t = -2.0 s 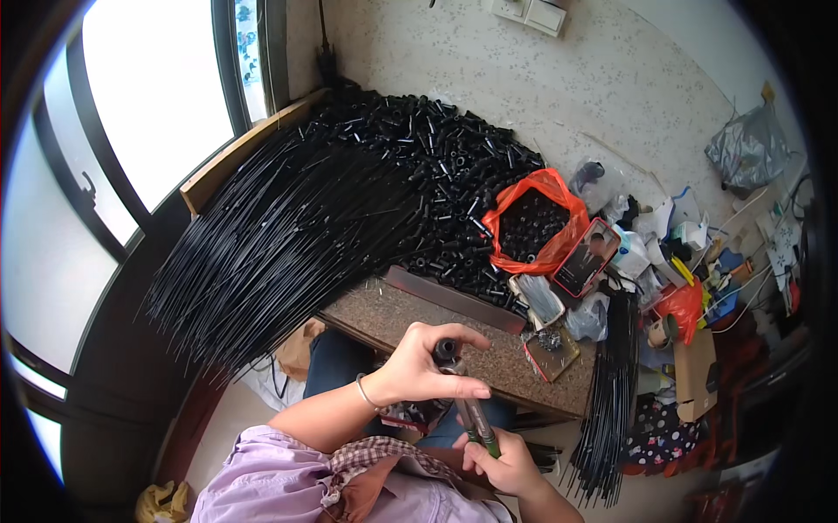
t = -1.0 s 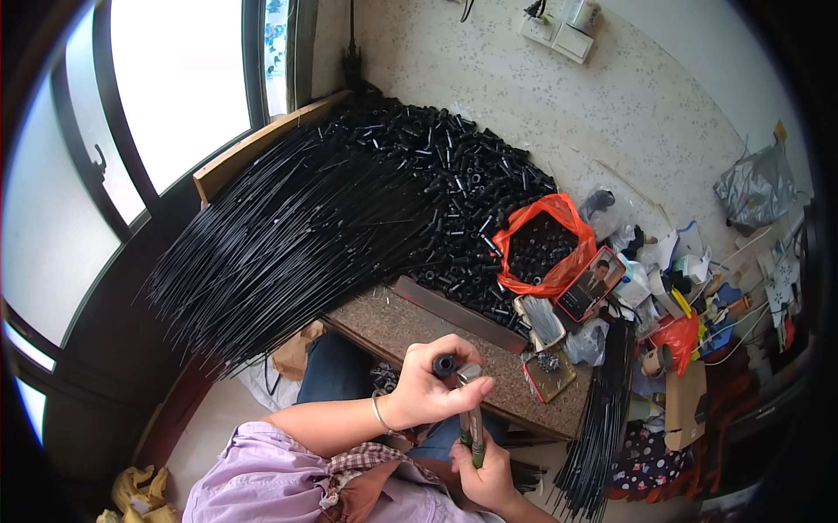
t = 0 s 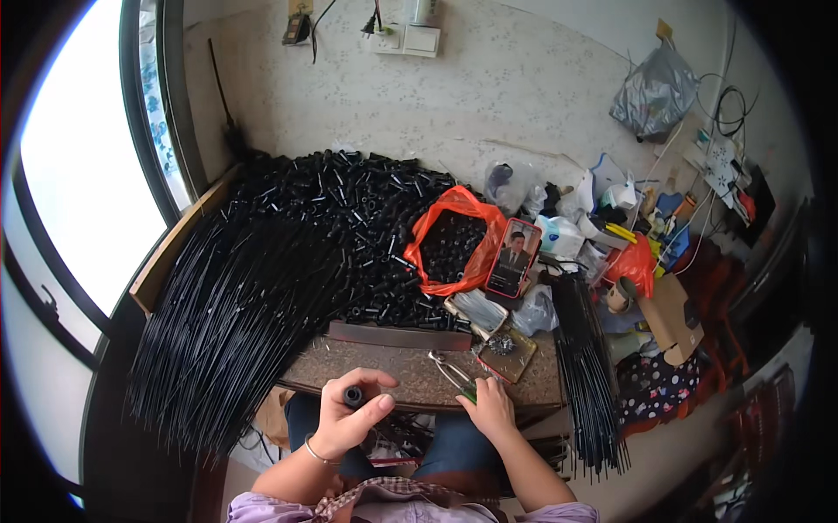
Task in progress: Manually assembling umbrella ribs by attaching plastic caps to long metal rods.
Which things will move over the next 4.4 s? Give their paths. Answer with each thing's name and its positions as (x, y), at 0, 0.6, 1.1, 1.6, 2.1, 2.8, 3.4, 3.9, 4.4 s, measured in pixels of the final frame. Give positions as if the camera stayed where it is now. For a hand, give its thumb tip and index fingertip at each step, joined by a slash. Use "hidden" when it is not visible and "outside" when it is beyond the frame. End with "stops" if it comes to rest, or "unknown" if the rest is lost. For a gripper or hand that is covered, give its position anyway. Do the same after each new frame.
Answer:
capped bundle of umbrella ribs: hidden (523, 377) (588, 369) hidden hidden hidden hidden hidden hidden
left hand: (393, 400)/(392, 382) (363, 358)/(343, 259) (437, 444)/(481, 418) (433, 507)/(461, 474) (415, 486)/(413, 457) (418, 460)/(427, 445) (395, 403)/(398, 380) (240, 336)/(224, 324) (226, 327)/(222, 321)
right hand: (460, 397)/(478, 385) (516, 401)/(532, 374) (584, 385)/(599, 374) (455, 430)/(447, 380) (388, 433)/(403, 394) (394, 439)/(400, 426) (441, 405)/(451, 379) (482, 390)/(477, 375) (480, 397)/(476, 378)

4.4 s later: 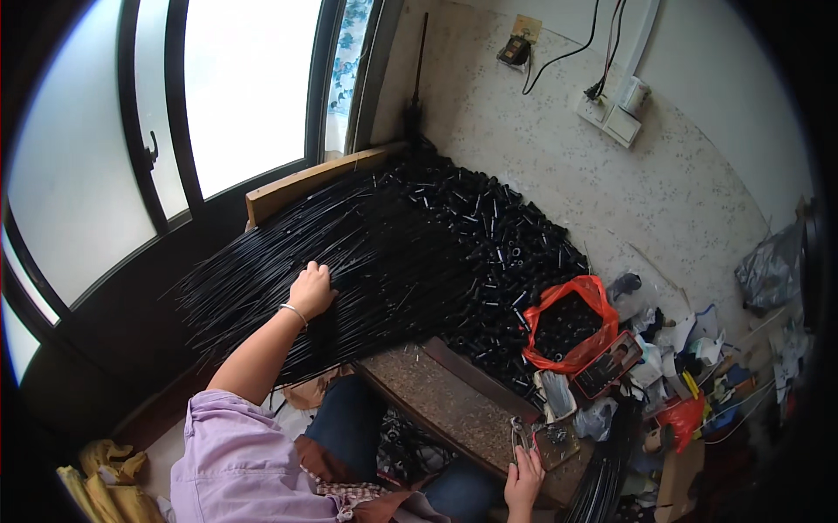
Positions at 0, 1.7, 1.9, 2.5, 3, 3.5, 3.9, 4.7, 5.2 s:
bunch of black umbrella ribs: hidden (533, 331) (533, 348) (531, 368) (532, 378) (618, 412) (540, 374) (474, 413) (481, 417)
left hand: (324, 285)/(323, 276) (540, 347)/(536, 342) (546, 354)/(546, 350) (525, 400)/(518, 401) (528, 395)/(517, 399) (508, 360)/(519, 360) (556, 395)/(559, 395) (454, 454)/(471, 442) (432, 464)/(476, 458)
right hand: (511, 467)/(518, 449) (481, 445)/(508, 425) (471, 430)/(497, 410) (493, 443)/(481, 445) (491, 432)/(487, 441) (584, 435)/(583, 426) (473, 444)/(501, 430) (576, 381)/(537, 366) (528, 415)/(508, 409)

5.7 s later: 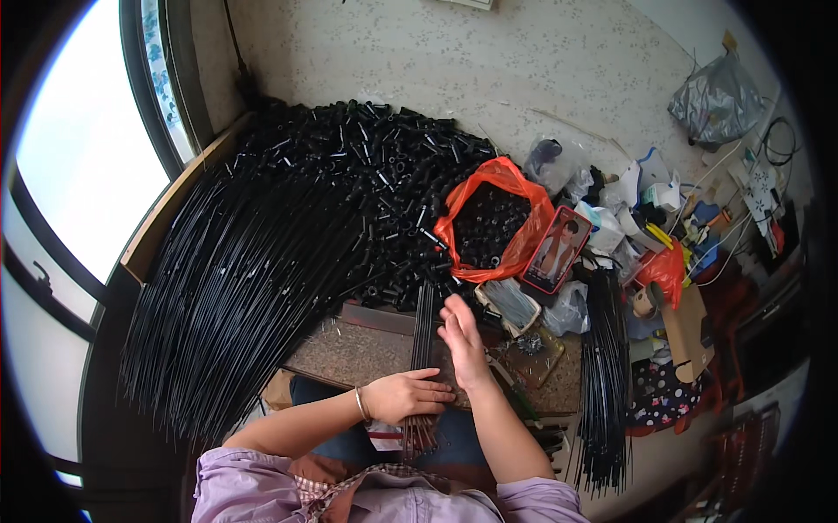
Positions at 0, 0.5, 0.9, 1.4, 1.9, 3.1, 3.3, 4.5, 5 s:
bunch of black umbrella ribs: (422, 366) (424, 362) (428, 370) (425, 356) (419, 360) (414, 370) (414, 368) (418, 376) (407, 385)
short thin metal wire: hidden hidden hidden hidden (469, 365) (461, 401) (460, 402) hidden hidden
left hand: (423, 418)/(444, 409) (425, 416)/(445, 401) (454, 426)/(466, 409) (441, 430)/(460, 417) (451, 386)/(460, 375) (450, 432)/(469, 400) (448, 430)/(468, 404) (412, 411)/(436, 362) (398, 423)/(420, 383)
right hand: (455, 320)/(432, 317) (429, 422)/(421, 406) (454, 437)/(425, 377) (500, 306)/(502, 305) (492, 363)/(485, 356) (478, 409)/(469, 402) (475, 413)/(470, 402) (413, 499)/(396, 494) (509, 308)/(512, 309)

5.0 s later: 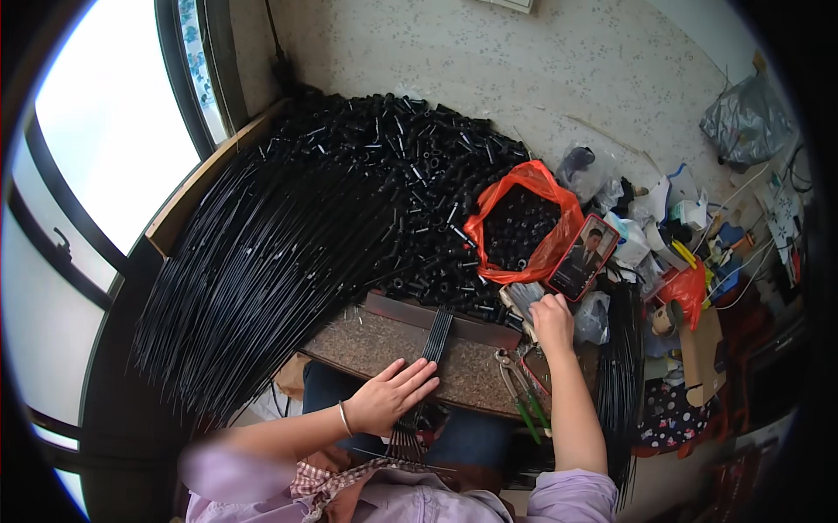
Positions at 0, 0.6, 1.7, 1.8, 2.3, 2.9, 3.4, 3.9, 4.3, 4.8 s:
bunch of black umbrella ribs: (423, 379) (421, 382) (435, 363) (437, 361) (436, 358) (441, 348) (449, 358) (447, 360) (449, 360) (449, 353)
single black umbrella rib: hidden hidden hidden hidden hidden (490, 286) (641, 388) (610, 496) hidden hidden
short thin metal wire: (532, 305) (463, 318) hidden hidden hidden hidden hidden hidden hidden hidden
right hand: (531, 312)/(534, 312) (477, 324)/(472, 321) (544, 321)/(551, 312) (496, 332)/(504, 310) (449, 350)/(454, 339) (500, 277)/(497, 280) (764, 352)/(738, 359) (656, 496)/(639, 495) (482, 390)/(486, 385) (385, 429)/(385, 411)

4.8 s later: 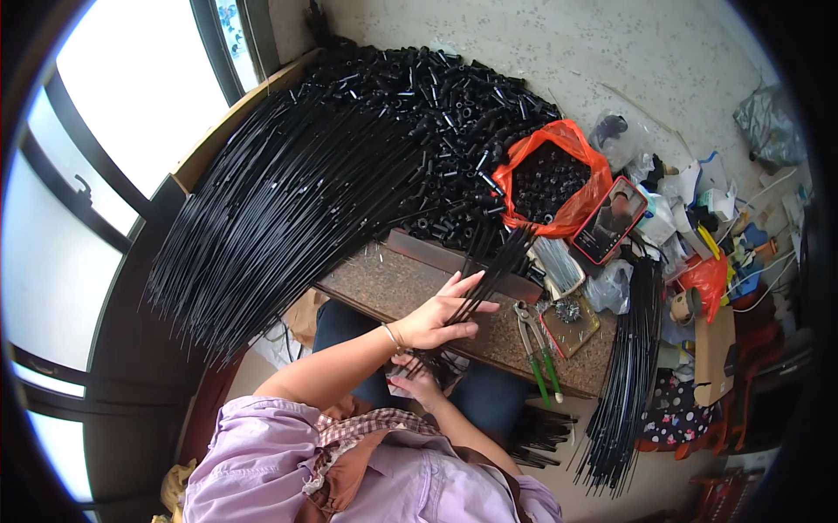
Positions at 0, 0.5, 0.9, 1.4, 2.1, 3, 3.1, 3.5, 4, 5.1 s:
bunch of black umbrella ribs: (469, 303) (457, 231) (489, 237) (489, 217) (478, 342) (459, 328) (457, 324) (458, 326) (462, 309) (459, 306)
single black umbrella rib: hidden hidden (286, 160) (460, 165) hidden hidden hidden hidden hidden hidden
left hand: (479, 330)/(488, 321) (315, 217)/(308, 213) (281, 177)/(273, 178) (466, 189)/(451, 166) (470, 391)/(479, 389) (441, 371)/(458, 370) (443, 371)/(459, 369) (443, 372)/(460, 369) (455, 368)/(477, 357) (469, 361)/(474, 346)
right hand: (395, 379)/(397, 360) (465, 338)/(454, 337) (480, 332)/(467, 328) (465, 318)/(459, 307) (515, 288)/(466, 294) (504, 268)/(471, 277) (509, 257)/(488, 253) (467, 287)/(470, 285) (512, 299)/(483, 296) (469, 351)/(459, 314)

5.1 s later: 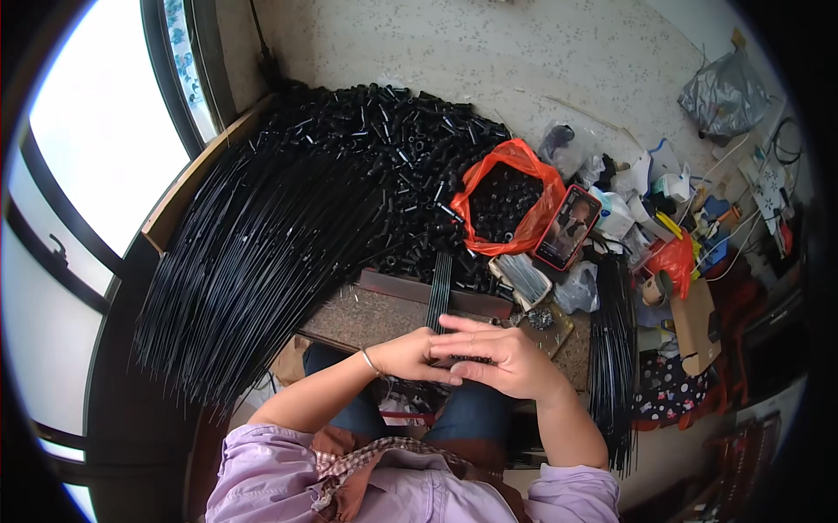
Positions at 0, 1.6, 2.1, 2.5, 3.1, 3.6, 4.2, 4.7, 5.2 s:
bunch of black umbrella ribs: (436, 333) (434, 332) (434, 321) (430, 322) (439, 347) (424, 350) (422, 359) stops
short thin metal wire: hidden hidden hidden hidden hidden (520, 275) (454, 293) (473, 285) (465, 298)
left hand: (454, 381)/(456, 367) (481, 361)/(490, 345) (489, 377)/(504, 350) (486, 387)/(499, 358) (429, 387)/(453, 334) (413, 386)/(436, 352) (418, 398)/(436, 353) stops
right hand: (453, 373)/(438, 341) (518, 363)/(511, 351) (517, 367)/(510, 355) (505, 368)/(499, 356) (460, 415)/(445, 410) (519, 281)/(521, 277) (469, 297)/(464, 292) (477, 292)/(479, 287) (484, 303)/(477, 299)

